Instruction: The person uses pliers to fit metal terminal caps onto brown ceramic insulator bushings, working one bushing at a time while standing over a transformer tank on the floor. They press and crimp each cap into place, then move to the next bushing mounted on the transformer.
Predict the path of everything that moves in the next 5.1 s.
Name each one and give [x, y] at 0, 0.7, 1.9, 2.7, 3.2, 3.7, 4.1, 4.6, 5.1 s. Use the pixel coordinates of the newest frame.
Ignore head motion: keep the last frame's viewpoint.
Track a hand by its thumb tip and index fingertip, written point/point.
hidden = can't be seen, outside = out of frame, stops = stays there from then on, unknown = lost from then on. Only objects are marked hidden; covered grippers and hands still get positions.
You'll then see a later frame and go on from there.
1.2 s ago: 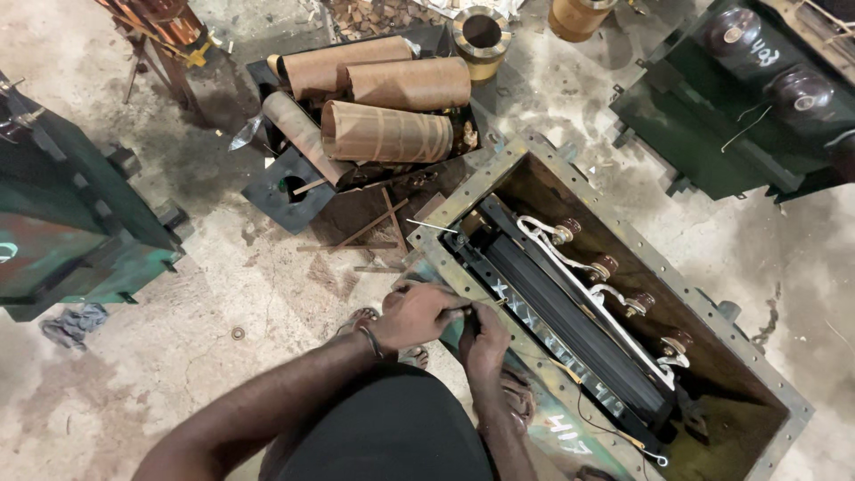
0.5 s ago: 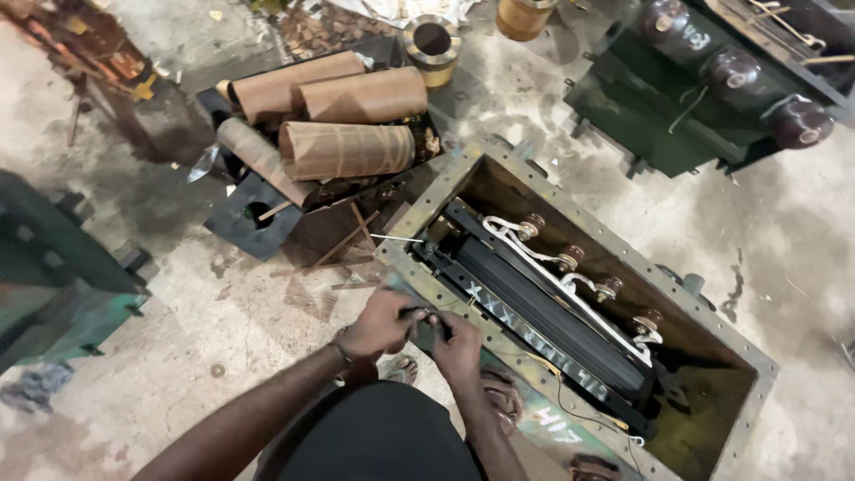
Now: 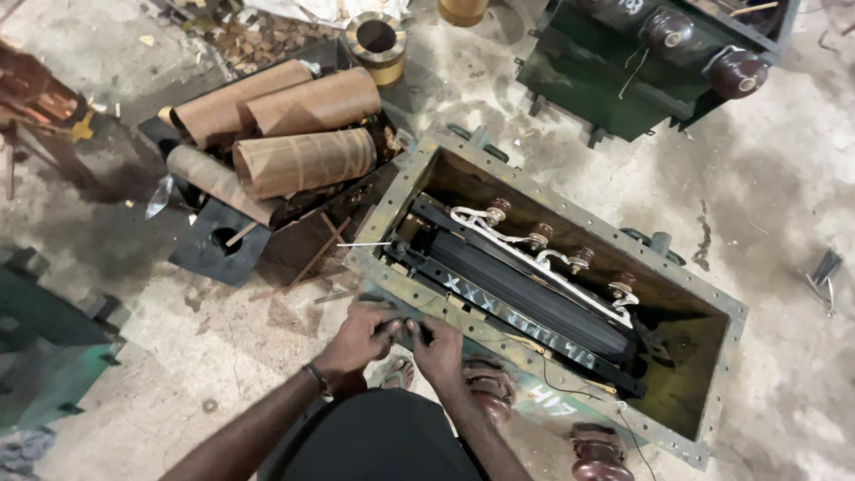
left hand: [404, 323]/[415, 314] [419, 317]/[424, 313] [412, 321]/[421, 322] [416, 322]/[427, 310] [411, 314]/[416, 308] [413, 312]/[421, 301] [408, 313]/[413, 327] [418, 312]/[423, 296] [408, 317]/[410, 313]

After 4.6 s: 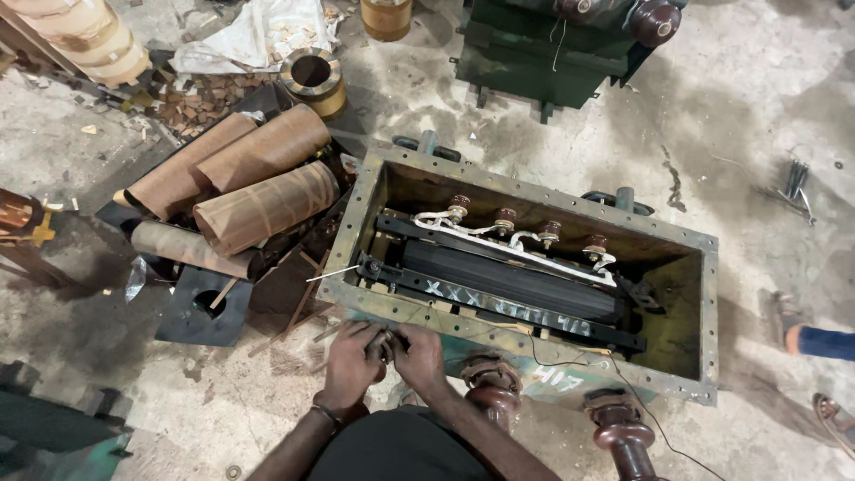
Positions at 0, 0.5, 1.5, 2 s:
left hand: [391, 327]/[392, 310] [383, 334]/[386, 330] [391, 341]/[398, 328] [381, 329]/[383, 312]

